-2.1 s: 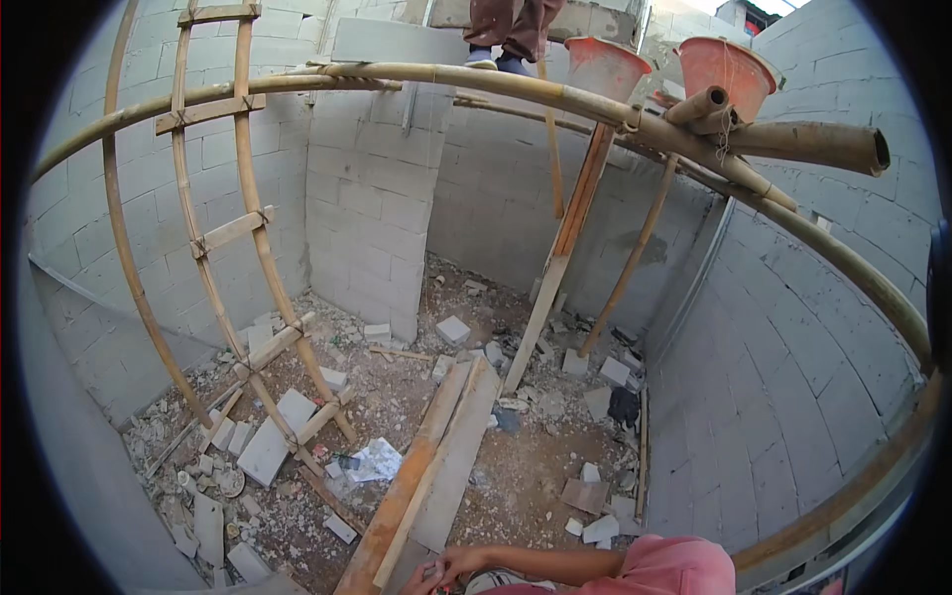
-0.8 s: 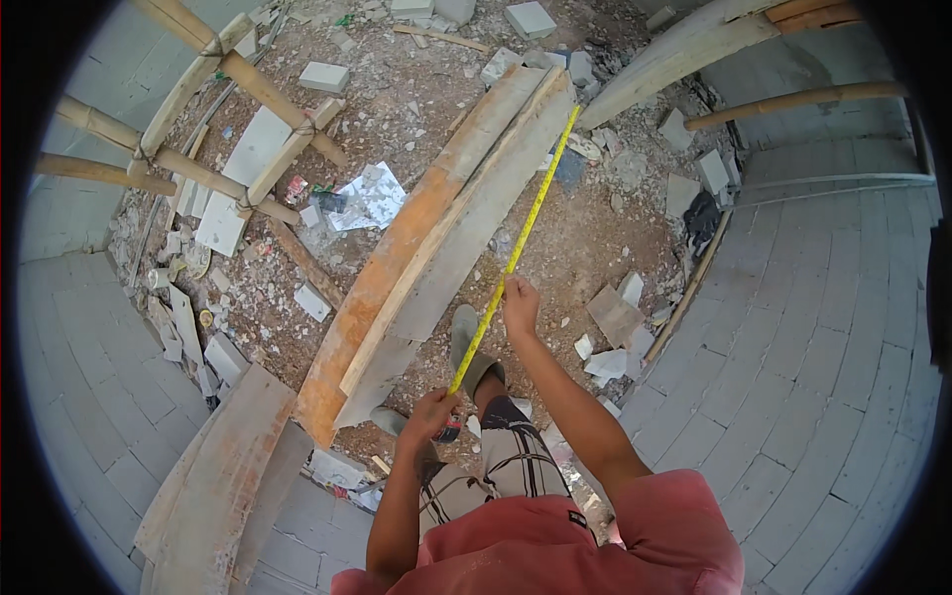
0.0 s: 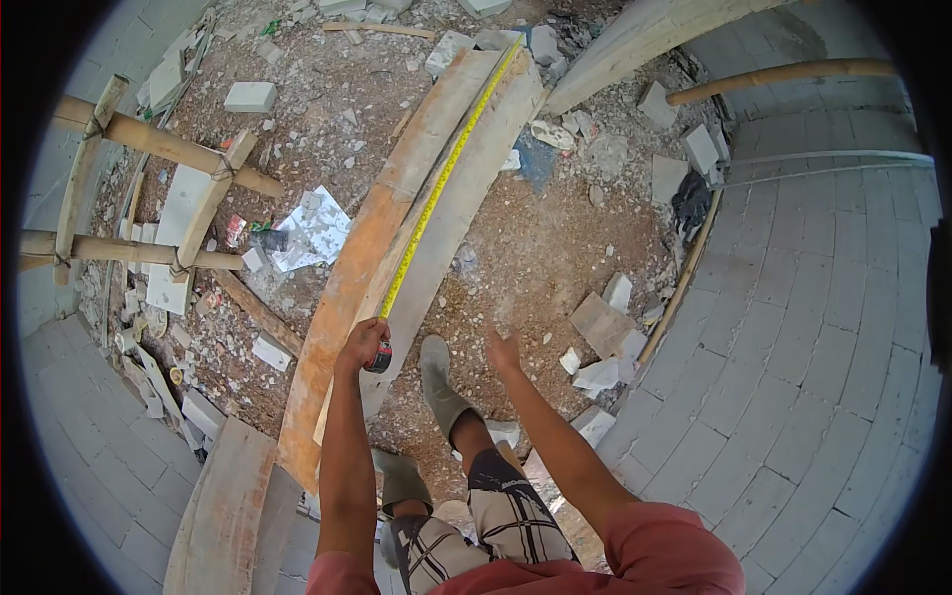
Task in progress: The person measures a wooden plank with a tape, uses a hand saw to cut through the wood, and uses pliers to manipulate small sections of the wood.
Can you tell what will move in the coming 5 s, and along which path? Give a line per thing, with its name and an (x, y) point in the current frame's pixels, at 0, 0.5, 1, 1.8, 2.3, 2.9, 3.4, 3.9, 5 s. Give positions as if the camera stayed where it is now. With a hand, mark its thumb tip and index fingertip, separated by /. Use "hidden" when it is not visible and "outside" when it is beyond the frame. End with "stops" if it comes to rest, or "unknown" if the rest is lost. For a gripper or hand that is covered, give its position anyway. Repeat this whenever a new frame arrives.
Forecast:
yellow tape measure: (378, 354) (347, 391) (347, 406) (384, 219) (358, 288) (286, 251) (342, 529) (336, 557) (342, 342)
left hand: (385, 315)/(387, 333) (352, 357)/(356, 372) (348, 373)/(353, 387) (365, 446)/(367, 448) (351, 484)/(353, 487) (333, 474)/(341, 478) (324, 509)/(337, 508) (324, 536)/(336, 538) (352, 308)/(354, 326)
right hand: (489, 327)/(512, 323) (480, 385)/(504, 368) (457, 394)/(478, 369) unknown

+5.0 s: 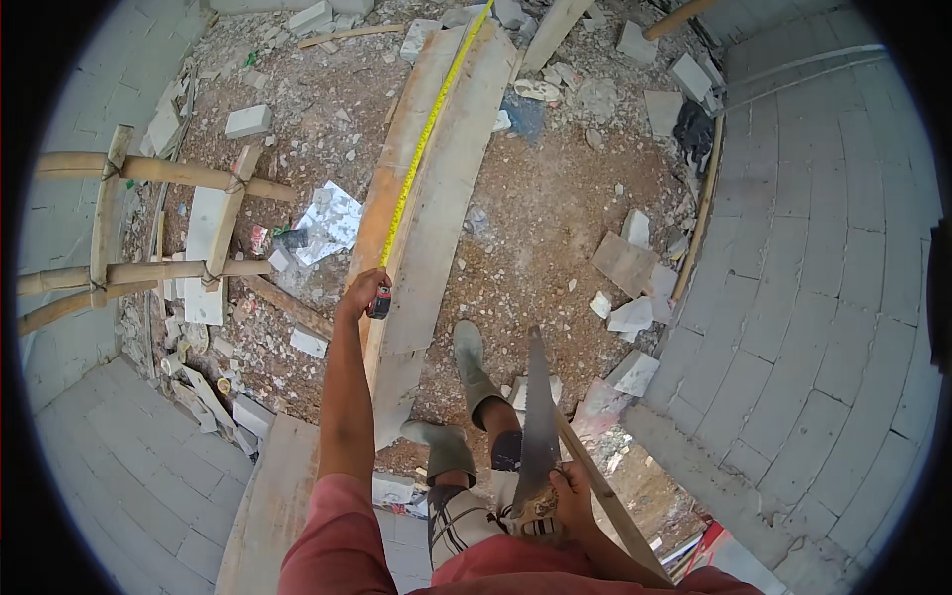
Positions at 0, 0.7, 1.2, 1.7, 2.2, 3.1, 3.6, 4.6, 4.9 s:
yellow tape measure: (378, 300) (367, 328) (359, 346) (375, 404) (387, 410) (384, 403) stops
hand saw with wooden handle: (537, 439) (527, 439) (521, 447) (532, 469) (494, 420) (431, 365) (407, 355) (397, 359) (395, 359)
left hand: (383, 267)/(387, 284) (374, 296)/(379, 313) (365, 315)/(372, 330) (373, 375)/(381, 390) (379, 387)/(386, 399) (377, 382)/(379, 390) stops
right hand: (553, 469)/(553, 472) (544, 469)/(545, 473) (534, 481)/(539, 476) (547, 508)/(552, 491) (513, 452)/(514, 423) (459, 381)/(438, 361) (427, 361)/(406, 341) (406, 361)/(391, 342) (405, 363)/(388, 342)

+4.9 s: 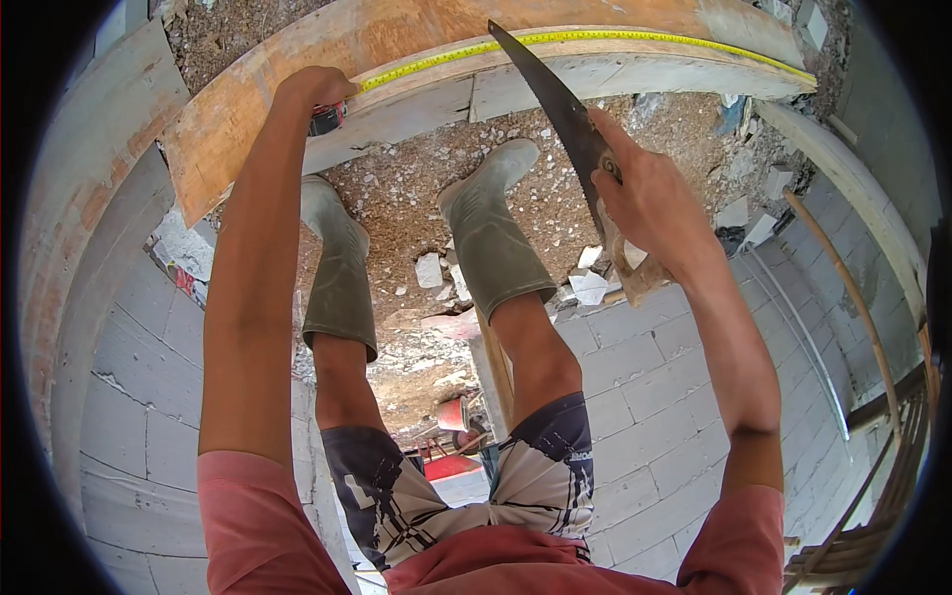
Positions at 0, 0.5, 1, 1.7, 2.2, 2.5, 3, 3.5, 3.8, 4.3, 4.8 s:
yellow tape measure: (326, 116) (326, 116) (331, 117) (334, 111) (332, 119) (415, 155) (300, 389) (257, 409) (281, 434) (582, 432) (666, 400)
hand saw with wooden handle: (577, 137) (568, 137) (555, 126) (546, 106) (645, 96) (724, 340) (601, 397) (587, 386) (560, 401) (524, 401) (541, 404)
left hand: (355, 85)/(336, 94) (360, 85)/(334, 98) (360, 85)/(336, 94) (363, 86)/(337, 101) (352, 85)/(330, 104) (460, 103)/(438, 120) (333, 367)/(310, 348) (286, 406)/(262, 350) (319, 434)/(289, 373) (660, 413)/(623, 410) (712, 368)/(698, 386)
right hand: (604, 170)/(602, 108) (598, 174)/(598, 121) (574, 156)/(585, 137) (574, 128)/(565, 87) (674, 125)/(677, 63) (723, 371)/(744, 334) (604, 405)/(612, 388) (587, 403)/(611, 372) (560, 418)/(586, 390) (522, 422)/(542, 398) (531, 428)/(547, 408)

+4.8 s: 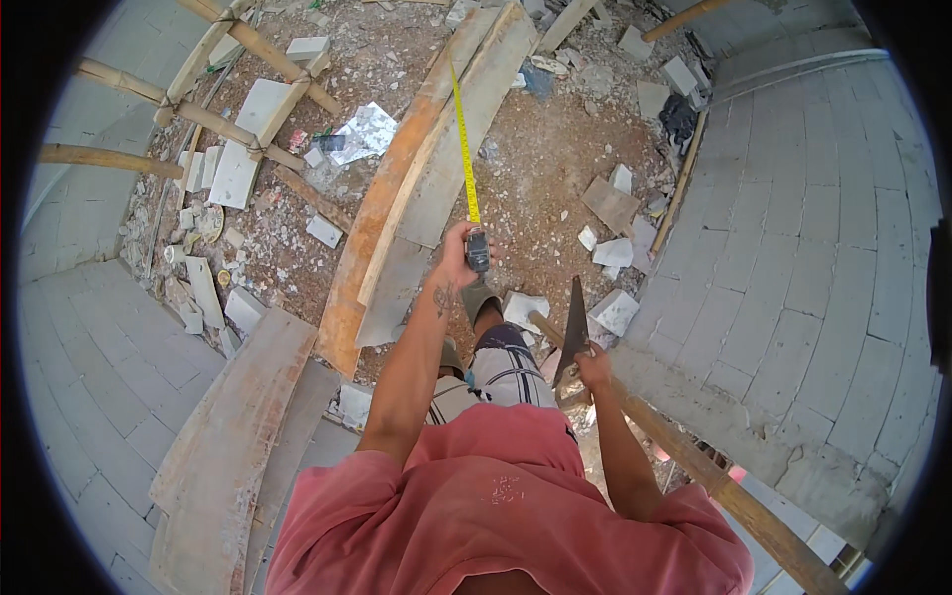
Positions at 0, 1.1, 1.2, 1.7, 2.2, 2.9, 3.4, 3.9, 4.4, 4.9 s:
yellow tape measure: (476, 250) (479, 381) (482, 381) (491, 300) (517, 281) (541, 305) (549, 295) (574, 270) (573, 270) (610, 139)
hand saw with wooden handle: (573, 335) (484, 158) (473, 155) (466, 189) (506, 151) (526, 128) (546, 111) (563, 98) (576, 81) (597, 82)
left hand: (472, 221)/(482, 230) (481, 339)/(465, 316) (487, 343)/(470, 321) (494, 256)/(463, 254) (520, 240)/(484, 241) (551, 263)/(497, 256) (560, 250)/(500, 237) (579, 225)/(517, 196) (584, 232)/(522, 193) (580, 206)/(572, 207)
right hand: (576, 353)/(590, 337) (480, 153)/(475, 168) (472, 153)/(472, 165) (473, 181)/(470, 199) (511, 173)/(506, 184) (540, 129)/(523, 148) (563, 110)/(543, 122) (582, 103)/(565, 113) (593, 87)/(574, 107) (611, 96)/(588, 109)

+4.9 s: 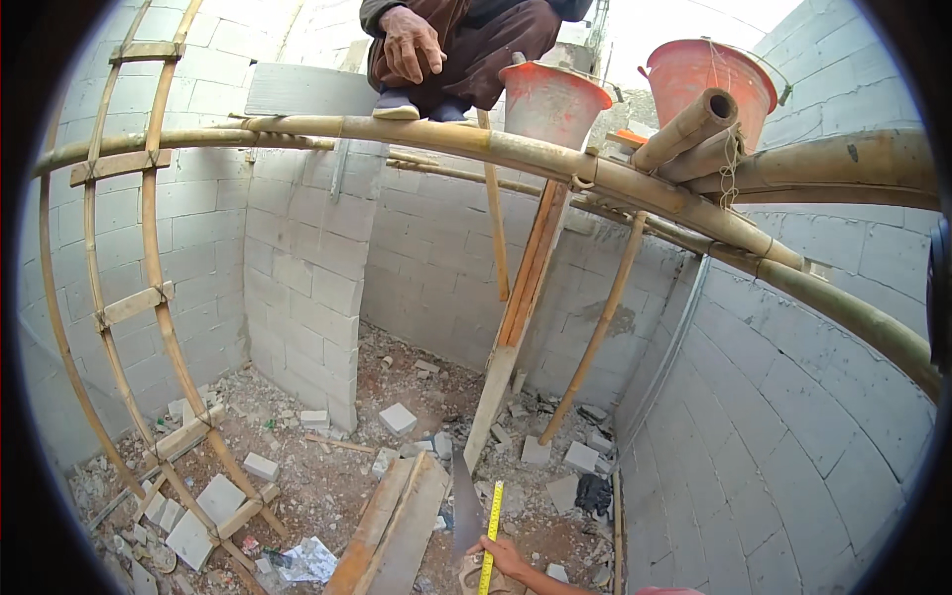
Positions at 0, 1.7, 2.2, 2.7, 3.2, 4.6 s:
hand saw with wooden handle: (467, 528) outside outside outside outside outside
long orange wooden plank with batten: (390, 533) (390, 533) (390, 533) (390, 533) (390, 533) outside
right hand: (479, 536)/(467, 549) outside outside outside outside outside

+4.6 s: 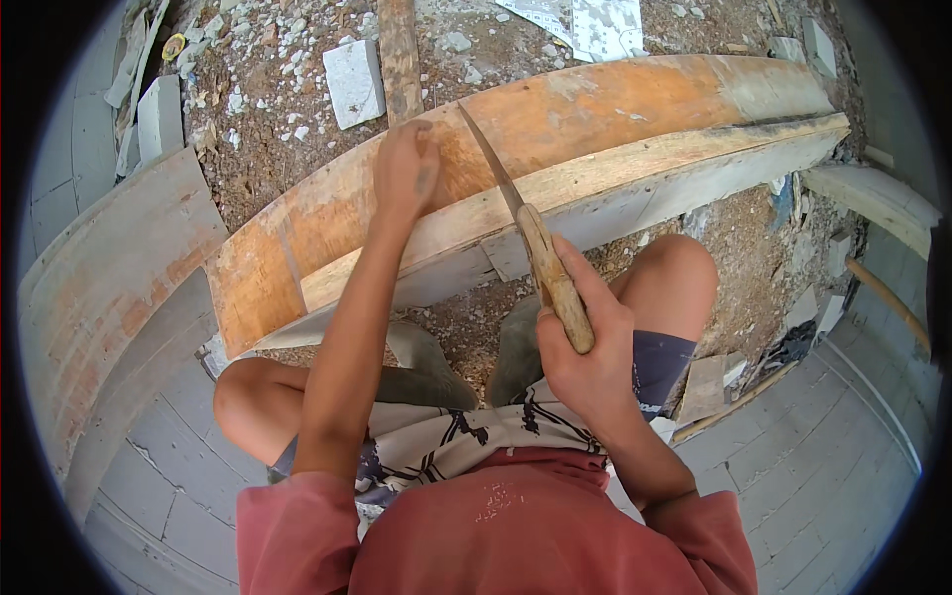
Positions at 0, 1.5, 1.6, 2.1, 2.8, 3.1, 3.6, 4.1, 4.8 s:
hand saw with wooden handle: (521, 216) (542, 310) (539, 307) (549, 312) (550, 300) (541, 288) (532, 272) (513, 127) (525, 155)
long orange wooden plank with batten: (535, 164) (551, 196) (557, 202) (566, 191) (536, 194) (535, 189) (541, 189) (558, 175) (552, 183)
left hand: (436, 138)/(430, 130) (449, 84)/(430, 98) (446, 92)/(428, 106) (460, 86)/(440, 102) (460, 86)/(437, 100) (459, 82)/(435, 97) (440, 85)/(417, 90) (449, 84)/(435, 68) (464, 80)/(446, 81)
right hand: (549, 309)/(565, 233) (563, 398)/(584, 355) (556, 397)/(574, 355) (560, 396)/(584, 358) (562, 380)/(585, 330) (554, 366)/(574, 310) (546, 346)/(566, 287) (521, 211)/(536, 145) (543, 246)/(563, 189)

